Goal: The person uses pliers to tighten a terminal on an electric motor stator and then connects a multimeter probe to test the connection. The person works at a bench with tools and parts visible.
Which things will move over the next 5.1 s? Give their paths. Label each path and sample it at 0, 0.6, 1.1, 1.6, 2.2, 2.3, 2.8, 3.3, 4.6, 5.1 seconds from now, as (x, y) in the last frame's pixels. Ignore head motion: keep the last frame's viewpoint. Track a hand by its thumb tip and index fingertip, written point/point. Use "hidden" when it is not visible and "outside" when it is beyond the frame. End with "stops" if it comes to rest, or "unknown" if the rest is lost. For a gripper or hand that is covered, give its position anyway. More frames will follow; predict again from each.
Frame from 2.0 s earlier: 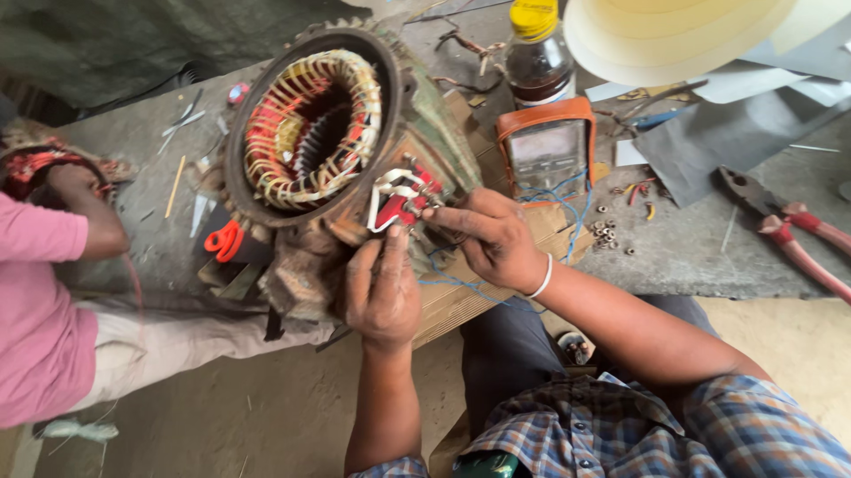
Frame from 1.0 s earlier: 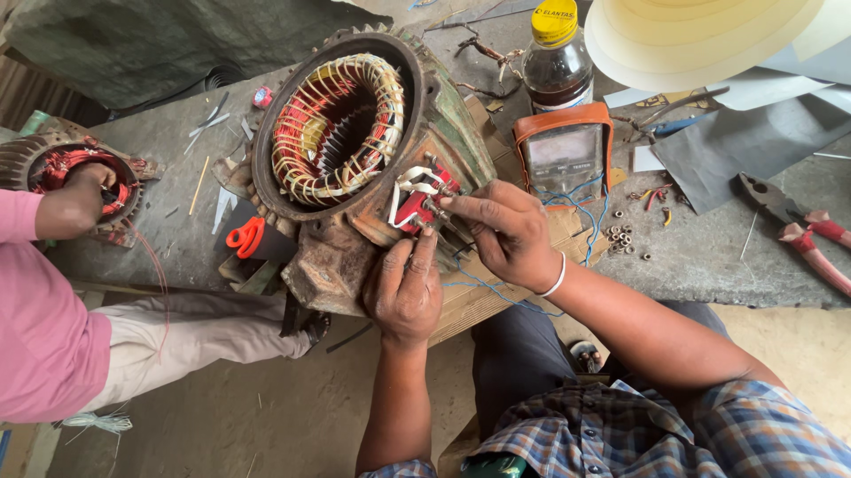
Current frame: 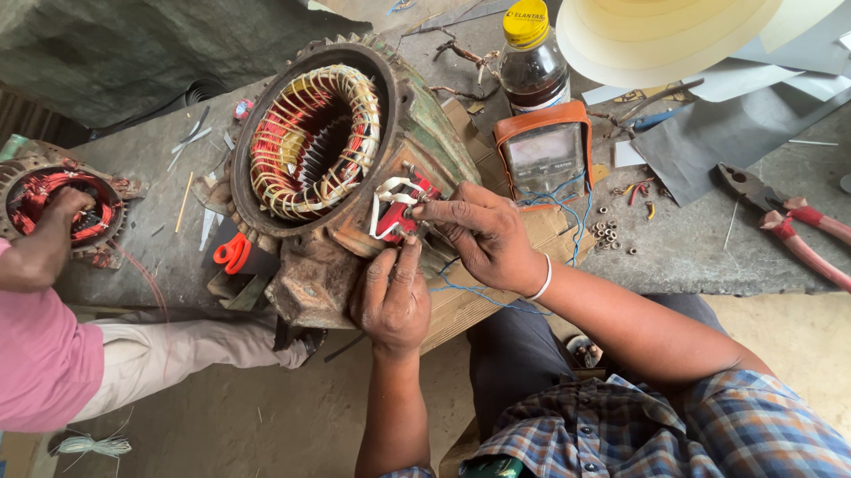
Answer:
blue multimeter lead wires: (577, 244) (580, 246) (585, 247) (591, 254) (604, 248) (603, 249) (604, 248) (606, 243) (544, 250) (544, 250)
left hand: (407, 250)/(411, 235) (412, 247)/(412, 236) (412, 249)/(413, 236) (412, 237)/(405, 225) (418, 234)/(418, 216) (419, 235)/(418, 217) (419, 232)/(421, 215) (506, 273)/(496, 248) (542, 284)/(543, 267) (641, 251)/(652, 229)
right hand: (450, 226)/(422, 210) (458, 206)/(435, 194) (451, 204)/(436, 195) (453, 203)/(436, 194) (466, 201)/(453, 191) (466, 205)/(453, 196) (463, 210)/(451, 203) (528, 277)/(521, 272) (639, 254)/(632, 236) (681, 248)/(675, 226)

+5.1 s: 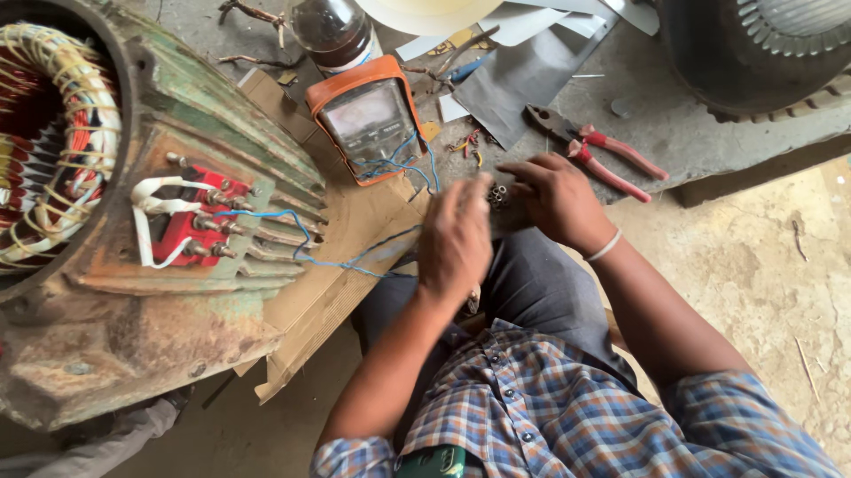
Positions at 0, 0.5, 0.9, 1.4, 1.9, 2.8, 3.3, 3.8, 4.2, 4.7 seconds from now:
blue multimeter lead wires: (379, 244) (379, 244) (379, 244) (379, 244) (379, 244) (379, 244) (379, 244) (379, 244) (379, 244) (402, 235)
small metal nut: hidden hidden (477, 195) (444, 220) (373, 229) (225, 248) (226, 235) (226, 236) (223, 236) (219, 250)
small metal nut: hidden hidden hidden (460, 209) (551, 142) (525, 178) (408, 198) (248, 224) (237, 224) (227, 227)
left hand: (481, 203)/(485, 178) (482, 187)/(477, 185) (481, 187)/(477, 184) (430, 231)/(425, 224) (221, 270)/(211, 260) (231, 256)/(208, 253) (208, 291)/(191, 266) (211, 289)/(190, 267) (213, 279)/(202, 260) (365, 245)/(302, 225)
right hand: (514, 190)/(505, 171) (524, 182)/(522, 175) (525, 183)/(517, 168) (463, 211)/(462, 207) (549, 155)/(554, 148) (525, 185)/(529, 176) (273, 297)/(278, 290) (231, 253)/(239, 240) (241, 262)/(226, 232) (523, 189)/(531, 168)

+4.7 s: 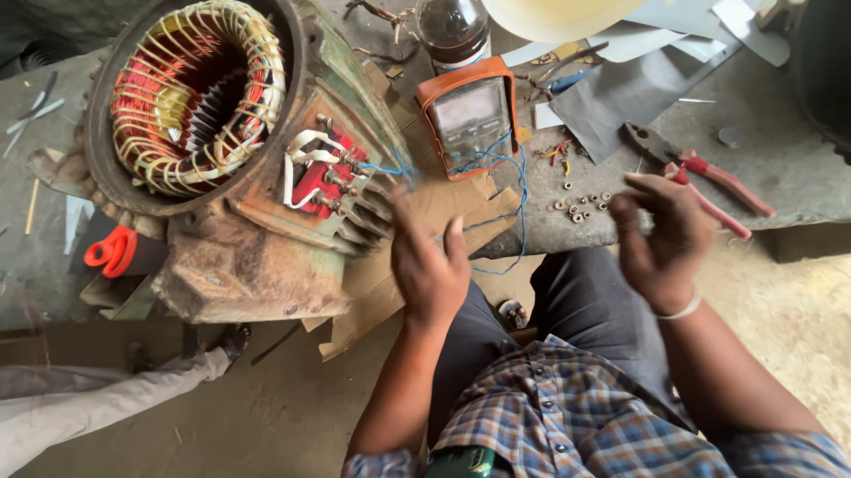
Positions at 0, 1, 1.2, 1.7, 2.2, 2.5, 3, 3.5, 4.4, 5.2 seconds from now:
blue multimeter lead wires: (499, 216) (463, 220) stops
small metal nut: hidden hidden hidden hidden (346, 207) (337, 203) (341, 200) (329, 202) (318, 188) (312, 219)
small metal nut: hidden hidden hidden hidden hidden (578, 208) (576, 209) (576, 213) (480, 210) (322, 197)
left hand: (457, 223)/(410, 193) (566, 199)/(568, 198) (567, 205)/(563, 198) (440, 244)/(434, 244) (346, 207)/(338, 211) (338, 205)/(325, 204) (331, 210)/(333, 199) (324, 207)/(320, 198) (308, 225)/(310, 188) (300, 291)/(277, 282)
right hand: (621, 194)/(633, 174) (626, 201)/(613, 185) (627, 200)/(612, 188) (621, 203)/(623, 193) (626, 204)/(624, 194) (600, 224)/(589, 210) (582, 221)/(582, 209) (582, 225)/(582, 217) (495, 216)/(496, 207) (327, 197)/(328, 181)

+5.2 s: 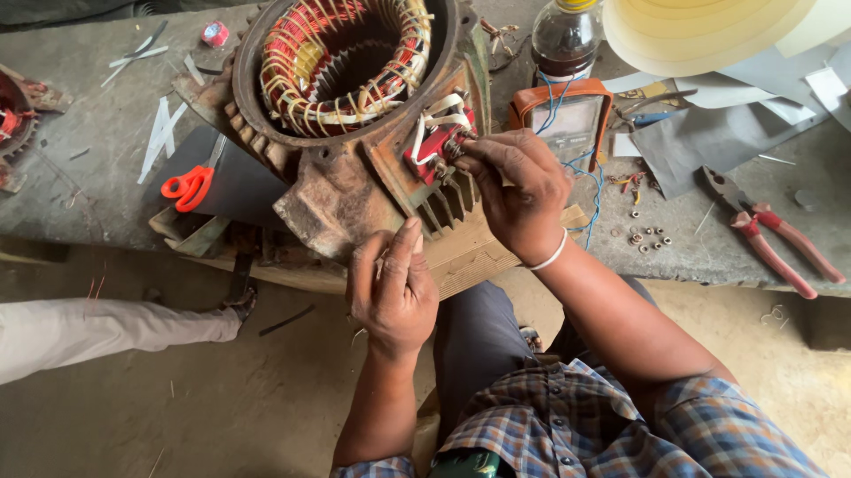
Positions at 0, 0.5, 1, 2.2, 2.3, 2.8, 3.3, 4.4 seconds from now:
left hand: (415, 236)/(409, 218) (564, 258)/(576, 240) (646, 223)/(642, 231) (642, 232)/(636, 230) (644, 234)/(640, 232) (641, 237)/(638, 227) (645, 232)/(646, 235) (546, 269)/(548, 263)
right hand: (460, 156)/(471, 139) (618, 181)/(627, 164) (676, 235)/(671, 221) (658, 228)/(654, 218) (655, 231)/(660, 221) (674, 214)/(667, 200) (688, 205)/(691, 201) (487, 159)/(496, 151)

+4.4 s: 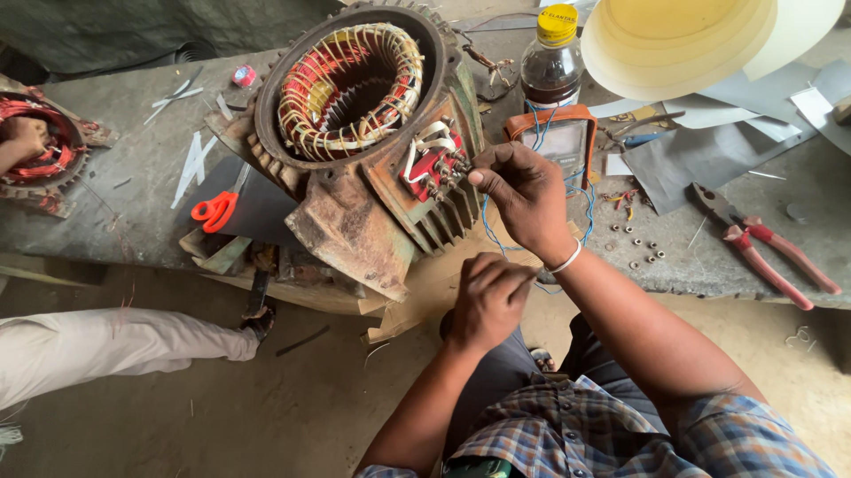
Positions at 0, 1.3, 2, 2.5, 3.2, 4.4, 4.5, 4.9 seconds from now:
left hand: (532, 277)/(533, 271) (499, 154)/(487, 150) (491, 168)/(478, 138) (541, 318)/(550, 293) (548, 331)/(544, 325) (440, 318)/(441, 307) (441, 320)/(441, 312) (490, 327)/(495, 324)
right hand: (472, 177)/(480, 169) (663, 261)/(666, 250) (657, 268)/(649, 253) (627, 244)/(623, 231) (572, 328)/(580, 311) (401, 202)/(400, 189) (414, 211)/(413, 193) (498, 334)/(496, 314)

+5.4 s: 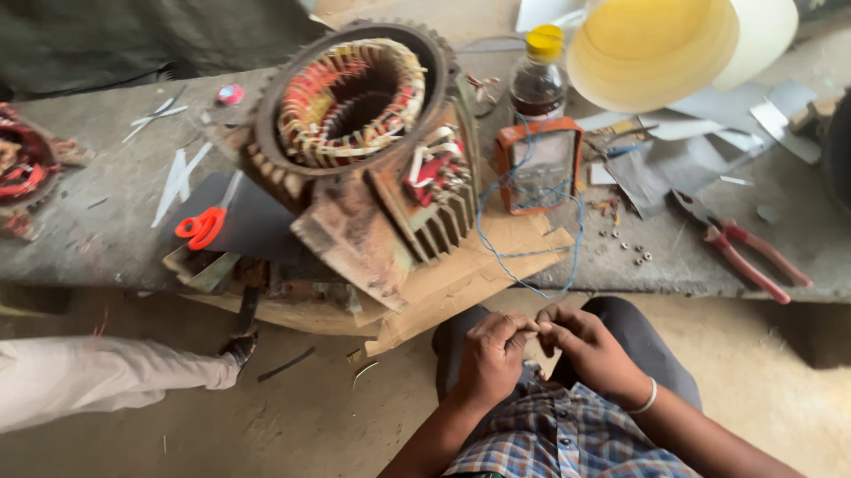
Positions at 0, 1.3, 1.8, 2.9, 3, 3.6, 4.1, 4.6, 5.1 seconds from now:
left hand: (532, 328)/(529, 323) (559, 339)/(568, 337) (555, 341)/(554, 341) (543, 335)/(547, 329) (543, 333)/(544, 327) (556, 350)/(561, 341) (560, 334)/(563, 323) (555, 341)/(552, 330) (532, 324)/(539, 322)
right hand: (543, 327)/(539, 332) (580, 355)/(581, 339) (565, 351)/(566, 329) (549, 343)/(555, 325) (547, 333)/(554, 321) (562, 356)/(568, 340) (567, 340)/(566, 332) (561, 338)/(558, 334) (661, 268)/(659, 259)

